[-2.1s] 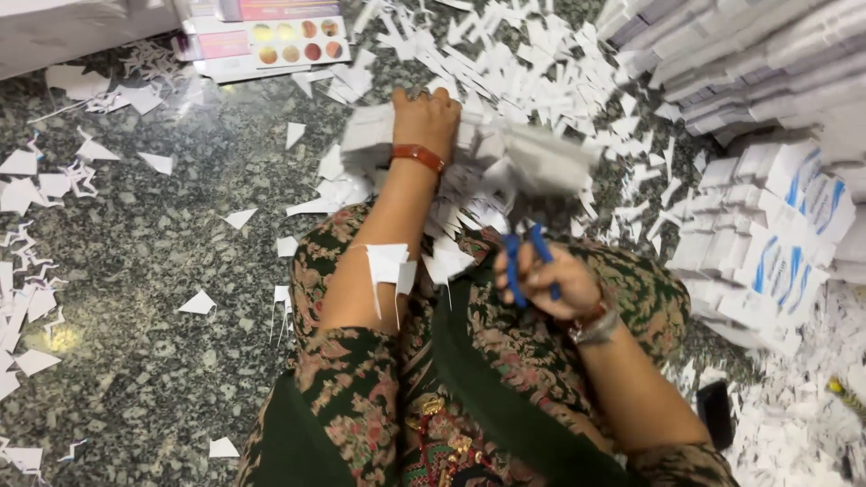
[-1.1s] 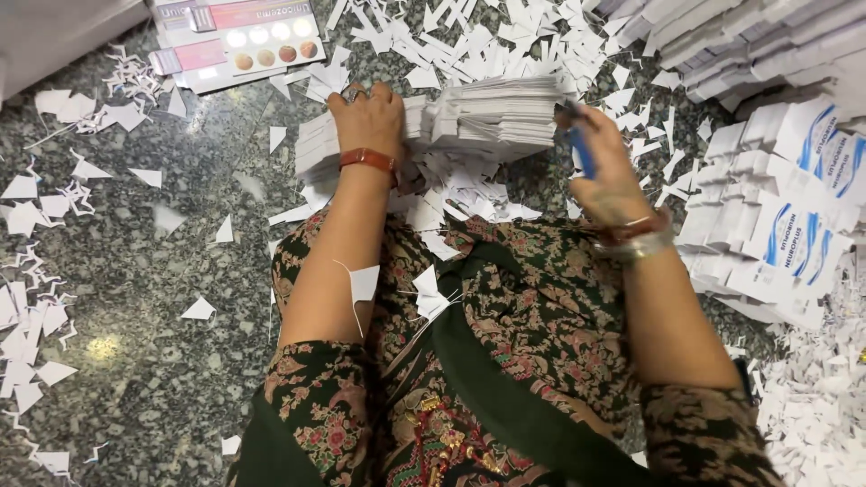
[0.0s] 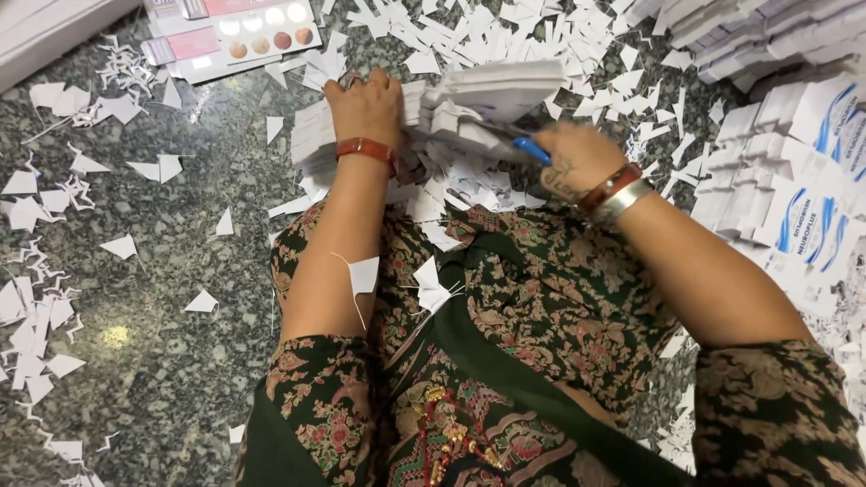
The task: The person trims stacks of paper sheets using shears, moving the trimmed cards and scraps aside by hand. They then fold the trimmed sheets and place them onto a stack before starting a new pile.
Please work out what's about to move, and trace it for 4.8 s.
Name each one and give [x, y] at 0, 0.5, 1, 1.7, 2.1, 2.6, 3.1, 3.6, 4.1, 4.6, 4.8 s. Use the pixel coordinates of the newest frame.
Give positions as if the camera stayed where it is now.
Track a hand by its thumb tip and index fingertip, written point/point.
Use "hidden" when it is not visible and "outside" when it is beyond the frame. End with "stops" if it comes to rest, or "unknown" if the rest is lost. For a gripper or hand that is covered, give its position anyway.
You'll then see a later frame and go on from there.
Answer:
blue-handled pliers: [517, 139] [533, 139] [532, 119] [534, 124] [538, 95] [540, 130] [508, 240] [595, 108] [513, 68] [495, 85] [500, 94]
bundle of white and blue carton sheets: [428, 111] [428, 108] [426, 109] [424, 116] [423, 124] [430, 127] [427, 126] [400, 117] [392, 115] [387, 101] [390, 92]
left hand: [383, 102]/[389, 95] [383, 93]/[387, 87] [390, 116]/[391, 92] [386, 99]/[391, 91] [391, 102]/[397, 96] [394, 117]/[399, 100] [397, 107]/[402, 98] [359, 116]/[363, 98] [437, 157]/[426, 53] [480, 154]/[496, 78] [468, 118]/[497, 18]
right hand: [540, 170]/[534, 168] [538, 191]/[518, 144] [547, 154]/[543, 140] [538, 153]/[535, 123] [567, 125]/[550, 100] [555, 165]/[552, 148] [539, 246]/[525, 253] [560, 160]/[570, 115] [502, 102]/[518, 78] [490, 110]/[502, 89] [495, 118]/[505, 93]

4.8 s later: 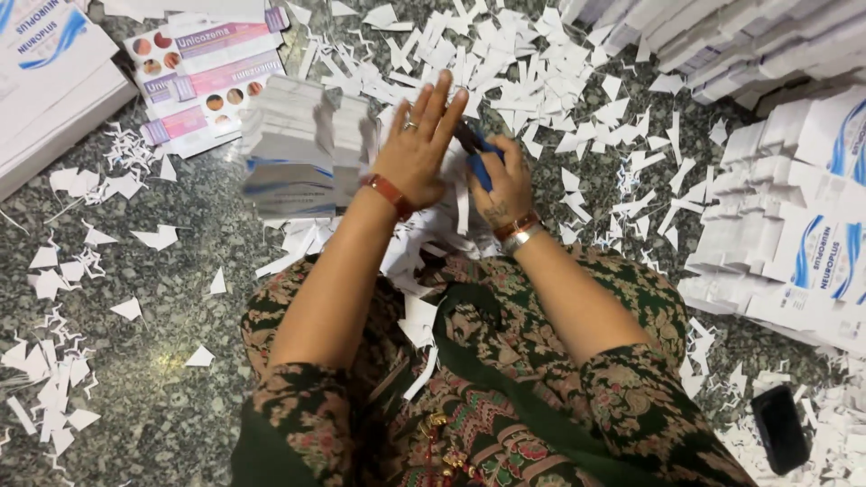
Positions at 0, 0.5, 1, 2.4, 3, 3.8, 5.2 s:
blue-handled pliers: [474, 149] [496, 146] [562, 211] [516, 305] [512, 166] [526, 160] [522, 157]
bundle of white and blue carton sheets: [365, 156] [367, 165] [371, 172] [371, 173] [363, 172] [359, 175] [356, 179]
left hand: [441, 175]/[458, 88] [431, 162]/[433, 142] [423, 158]/[420, 133] [434, 150]/[429, 137] [428, 157]/[426, 145] [421, 153]/[417, 142] [428, 160]/[423, 144]
right hand: [471, 170]/[478, 148] [476, 172]/[485, 152] [543, 236]/[539, 211] [512, 321]/[489, 300] [518, 193]/[506, 177] [540, 205]/[520, 170] [544, 195]/[517, 165]

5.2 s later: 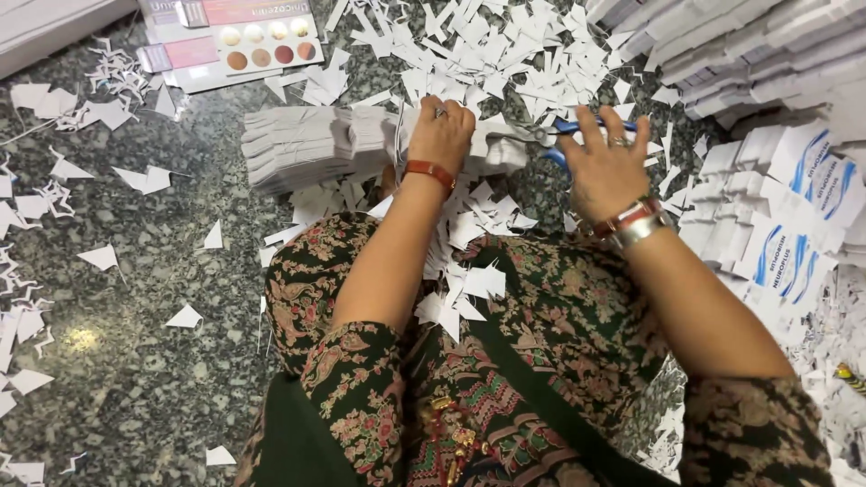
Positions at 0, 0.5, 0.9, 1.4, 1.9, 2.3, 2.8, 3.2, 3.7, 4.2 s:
blue-handled pliers: [558, 135] [541, 258] [517, 329] stops
bundle of white and blue carton sheets: [384, 141] [388, 136] [341, 119] outside [265, 318] [335, 306] [384, 331] [592, 377] [743, 368] [822, 352]
left hand: [463, 128]/[459, 111] [461, 119]/[462, 111] [421, 119]/[384, 76] outside [439, 278]/[422, 251] [279, 377]/[228, 219] [257, 370]/[220, 293] [439, 424]/[468, 329] [751, 394]/outside [694, 268]/[722, 207]
right hand: [586, 173]/[562, 140] [562, 273]/[536, 268] [553, 324]/[542, 280] [570, 359]/[584, 290] [440, 348]/[427, 297] [470, 285]/[473, 229] [433, 334]/[463, 253] [573, 366]/[645, 286] [677, 396]/[738, 377] [786, 391]/[819, 391]

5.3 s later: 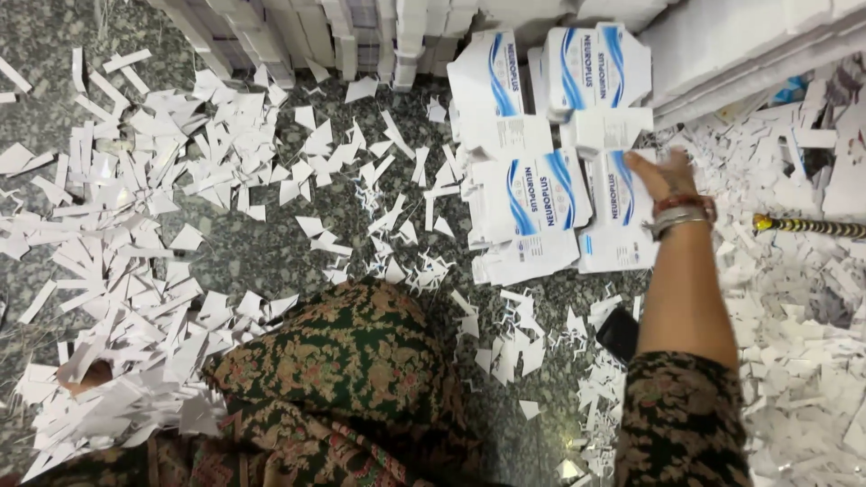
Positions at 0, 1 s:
bundle of white and blue carton sheets: [606, 142] [592, 156]
left hand: [626, 162]/[682, 140] [672, 228]/[709, 200]
right hand: [619, 162]/[658, 166] [606, 180]/[645, 151]

